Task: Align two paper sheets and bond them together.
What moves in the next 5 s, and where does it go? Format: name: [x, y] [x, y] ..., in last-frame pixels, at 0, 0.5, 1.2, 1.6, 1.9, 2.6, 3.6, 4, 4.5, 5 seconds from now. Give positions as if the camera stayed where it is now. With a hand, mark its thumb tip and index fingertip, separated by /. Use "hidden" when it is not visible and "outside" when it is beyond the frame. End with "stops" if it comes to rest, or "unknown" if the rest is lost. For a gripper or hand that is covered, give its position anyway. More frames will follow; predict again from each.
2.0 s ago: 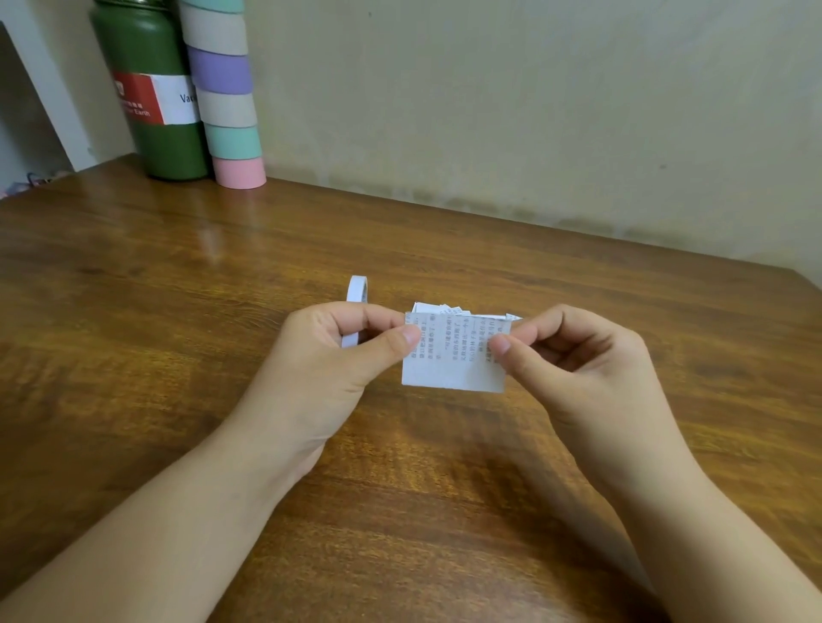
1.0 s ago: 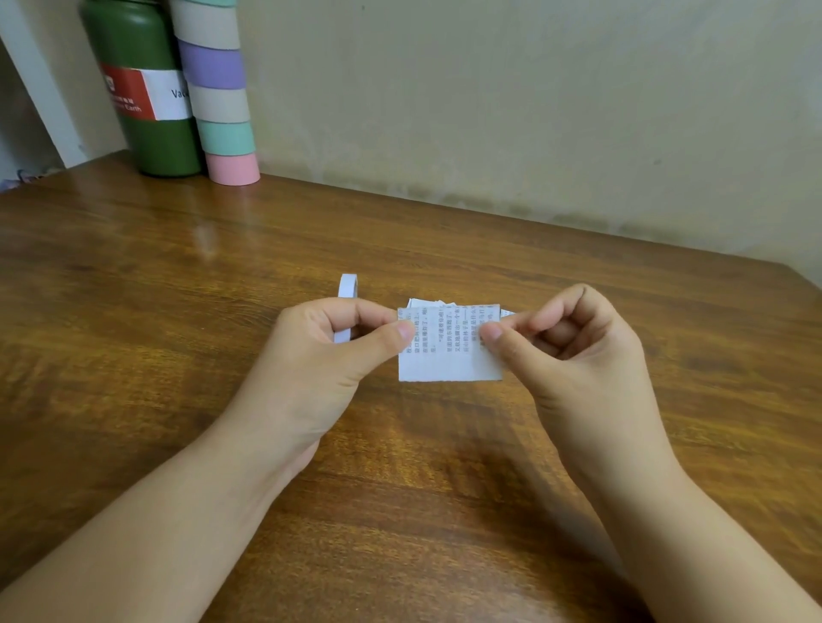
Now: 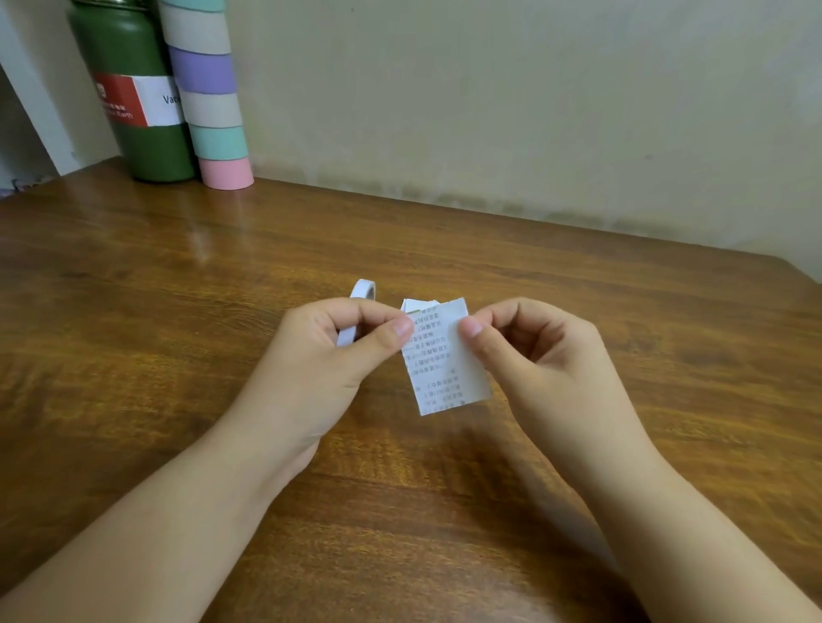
white tape roll: [357, 310] [376, 317] [354, 309] [351, 303] [358, 300] [355, 313] [391, 368] stops
bonded pair of printed paper sheets: [444, 357] [445, 383] [442, 348] [432, 349] [454, 310] [460, 350] [469, 425] stops
left hand: [418, 317]/[422, 327] [454, 355]/[439, 362] [416, 319]/[419, 335] [407, 322]/[409, 336] [388, 320]/[432, 324] [424, 349]/[412, 376] [431, 399]/[470, 388] [429, 399]/[467, 390] stops
right hand: [462, 317]/[461, 342] [436, 340]/[450, 361] [450, 335]/[455, 350] [480, 339]/[472, 282] [467, 318]/[471, 350] [460, 338]/[467, 372] [459, 400]/[477, 408] [460, 403]/[478, 411] [458, 415]/[479, 422] [456, 407]/[476, 415]

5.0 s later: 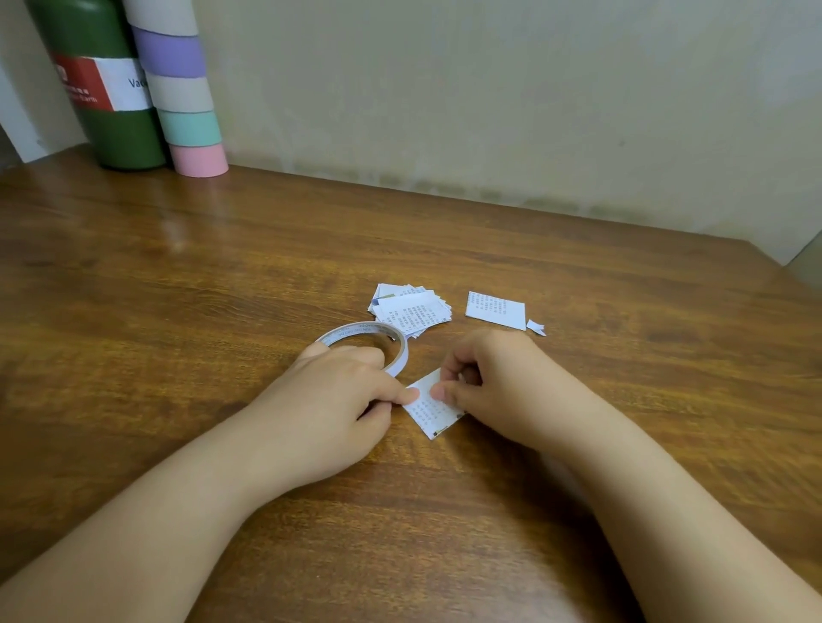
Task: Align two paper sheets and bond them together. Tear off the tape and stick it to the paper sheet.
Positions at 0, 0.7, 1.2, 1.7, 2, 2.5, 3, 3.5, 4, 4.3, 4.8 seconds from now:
white tape roll: [361, 351] [345, 322] [367, 324] [411, 323] [396, 308] [384, 311] [384, 312] [344, 336] [371, 330] [364, 322] [361, 339]
bonded pair of printed paper sheets: [434, 403] [492, 347] [532, 324] stops
small piece of double-sided tape: hidden hidden hidden hidden hidden hidden hidden hidden [411, 285] [397, 262] [378, 277]
left hand: [398, 379]/[435, 374] [385, 346]/[426, 314] [383, 339]/[395, 287] [397, 331]/[422, 348] [409, 336]/[417, 354] [395, 329]/[399, 363] [396, 320]/[400, 358] [386, 331]/[384, 363] [360, 292]/[380, 247] [379, 336]/[429, 296] [356, 323]/[391, 297]
right hand: [426, 386]/[445, 393] [496, 362]/[472, 365] [442, 331]/[429, 300] [445, 308]/[443, 291] [420, 311]/[418, 292] [400, 328]/[416, 303] [403, 326]/[407, 321] [393, 333]/[393, 338] [435, 313]/[399, 295] [442, 341]/[388, 269] [432, 332]/[367, 265]

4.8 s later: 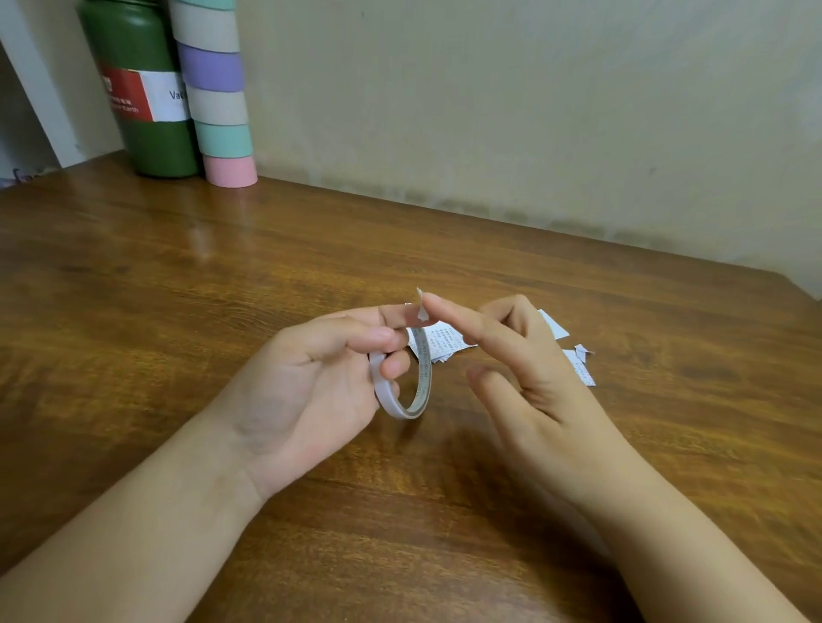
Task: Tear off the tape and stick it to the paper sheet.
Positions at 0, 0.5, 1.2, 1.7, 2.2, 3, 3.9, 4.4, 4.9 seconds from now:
white tape roll: [401, 369] [402, 364] [483, 283] [484, 322] [493, 328] [492, 315] [495, 319] [493, 313] [490, 311]
small piece of double-sided tape: [421, 306] [416, 307] [511, 213] [543, 297] stops
left hand: [400, 354]/[431, 325] [401, 355]/[432, 328] [494, 244]/[520, 239] [513, 318]/[568, 301] [523, 322]/[584, 307] [514, 319]/[573, 305] [515, 322]/[581, 309] [520, 322]/[579, 303] [513, 317]/[570, 306]
right hand: [472, 364]/[413, 295] [490, 357]/[431, 290] [555, 320]/[547, 248] [562, 305]/[552, 302] [551, 307]/[549, 311] [547, 318]/[543, 318] [556, 309]/[549, 307] [557, 306]/[553, 313] [555, 314]/[551, 314]

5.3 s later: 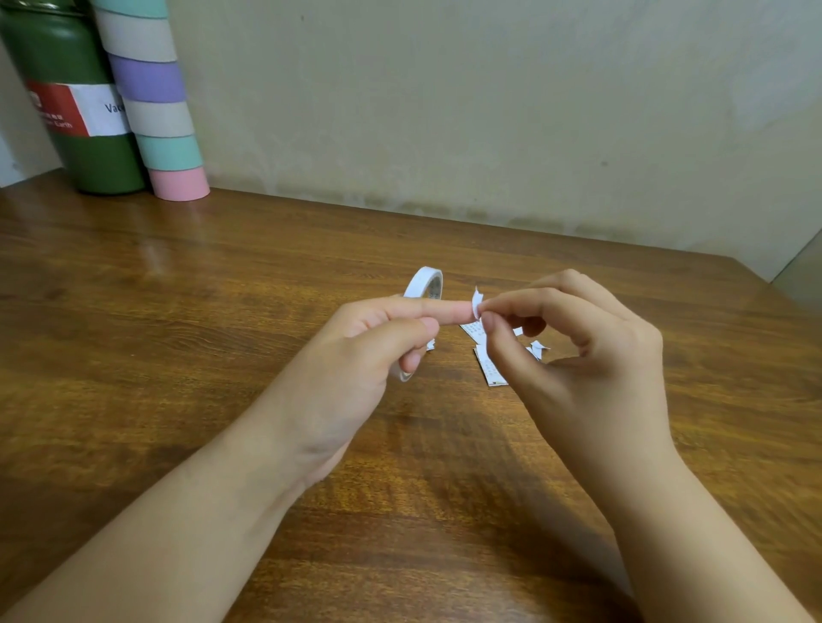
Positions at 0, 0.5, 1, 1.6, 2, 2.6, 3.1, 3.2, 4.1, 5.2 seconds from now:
white tape roll: [419, 319] [417, 305] [415, 311] [413, 317] [414, 316] [413, 312] [394, 287] [386, 282] [338, 289] [319, 299]
small piece of double-sided tape: [477, 302] [476, 301] [478, 298] [475, 301] [475, 301] [475, 316] [448, 309] [442, 307] [384, 281] [356, 270]
tape backing strip: hidden hidden hidden hidden hidden [490, 303] [525, 311] [521, 329] hidden hidden
printed paper sheet: hidden hidden hidden hidden hidden hidden [399, 347] [399, 347] [399, 347] [372, 358]
left hand: [440, 322]/[498, 307] [443, 323]/[502, 306] [441, 319]/[499, 302] [436, 316]/[497, 306] [437, 317]/[500, 308] [440, 321]/[497, 318] [432, 306]/[473, 316] [414, 305]/[463, 315] [356, 278]/[395, 288] [339, 268]/[371, 272]
right hand: [490, 315]/[486, 316] [486, 318]/[483, 317] [488, 312]/[485, 318] [482, 312]/[482, 305] [480, 316]/[478, 309] [503, 297]/[502, 307] [537, 307]/[527, 316] [533, 322]/[521, 328] [443, 356]/[430, 328] [398, 365]/[397, 344]

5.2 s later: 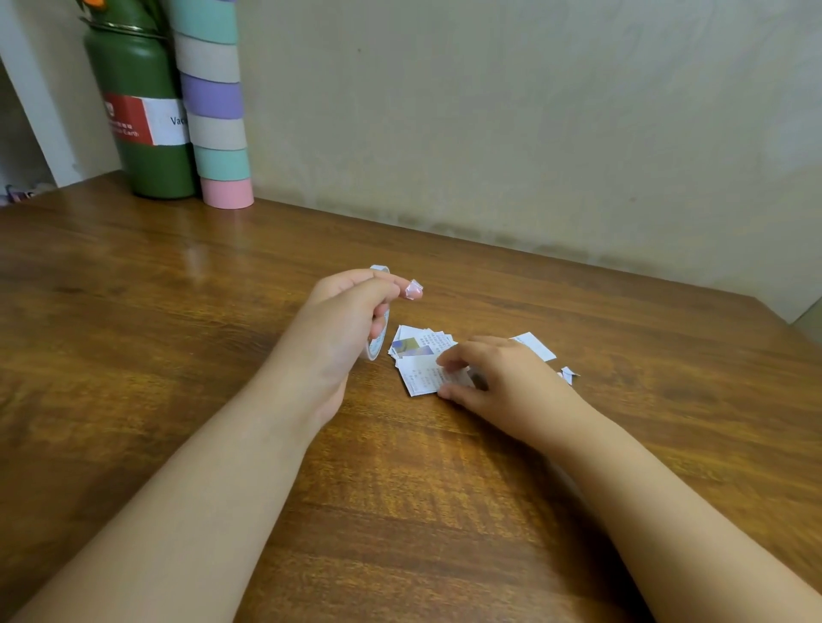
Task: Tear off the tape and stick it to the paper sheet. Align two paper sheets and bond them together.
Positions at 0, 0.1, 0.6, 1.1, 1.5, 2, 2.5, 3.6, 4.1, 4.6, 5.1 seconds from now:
white tape roll: [378, 315] [378, 315] [376, 312] [386, 321] [429, 337] [447, 337] [448, 326] [413, 343] [412, 350] stops
small piece of double-sided tape: [414, 290] [415, 290] [413, 288] [423, 295] [468, 334] [487, 353] [485, 356] [465, 439] [467, 446] [466, 446] hidden
printed paper sheet: [428, 374] [427, 370] [429, 374] [466, 452] stops
left hand: [398, 287]/[429, 294] [400, 288]/[430, 296] [398, 283]/[428, 293] [405, 289]/[436, 302] [443, 318]/[483, 346] [469, 334]/[500, 360] [462, 335]/[497, 360] [446, 418]/[444, 413] [450, 418]/[450, 424] [477, 435]/[448, 427] [474, 437]/[448, 427]
right hand: [437, 382]/[436, 361] [435, 368]/[433, 347] [431, 375]/[436, 359] [450, 423]/[465, 431] [506, 344]/[495, 313] [494, 355]/[482, 347] [490, 355]/[484, 352] [492, 418]/[460, 443] [491, 423]/[459, 450] [496, 421]/[459, 444] [515, 429]/[468, 416]

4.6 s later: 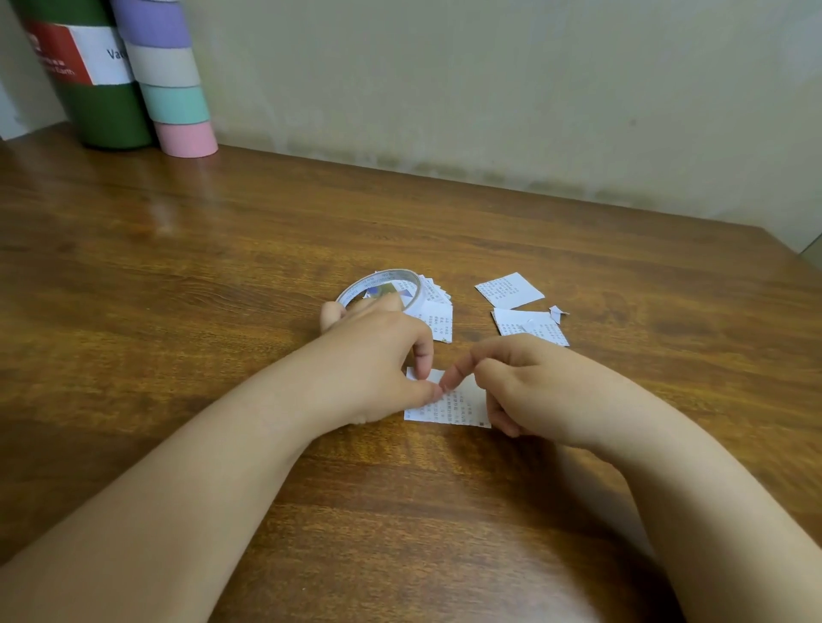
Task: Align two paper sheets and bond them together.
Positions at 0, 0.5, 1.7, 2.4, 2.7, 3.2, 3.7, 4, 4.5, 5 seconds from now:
white tape roll: [380, 294] [378, 294] [356, 295] [323, 284] [334, 289] [337, 292] [338, 294] [336, 294] [344, 295] [372, 255]
printed paper sheet: [447, 398] [449, 398] [436, 392] [436, 391] [436, 391] [436, 391] [432, 393] [432, 393] [434, 387] [465, 313]
printed paper sheet: [434, 321] [434, 321] [428, 317] [462, 312] [442, 391] [435, 388] [434, 389] [434, 389] [435, 384] [471, 298]
left hand: [456, 377]/[425, 370] [453, 379]/[425, 370] [435, 378]/[412, 357] [395, 359]/[389, 341] [401, 369]/[399, 347] [399, 374]/[402, 361] [398, 355]/[410, 361] [410, 355]/[408, 363] [417, 345]/[412, 357] [431, 277]/[435, 295]
right hand: [475, 361]/[435, 387] [495, 368]/[446, 358] [442, 321]/[438, 285] [464, 279]/[474, 304] [430, 356]/[447, 376] [422, 358]/[436, 374] [417, 365]/[433, 376] [418, 364]/[437, 374] [421, 366]/[435, 365] [486, 298]/[505, 329]

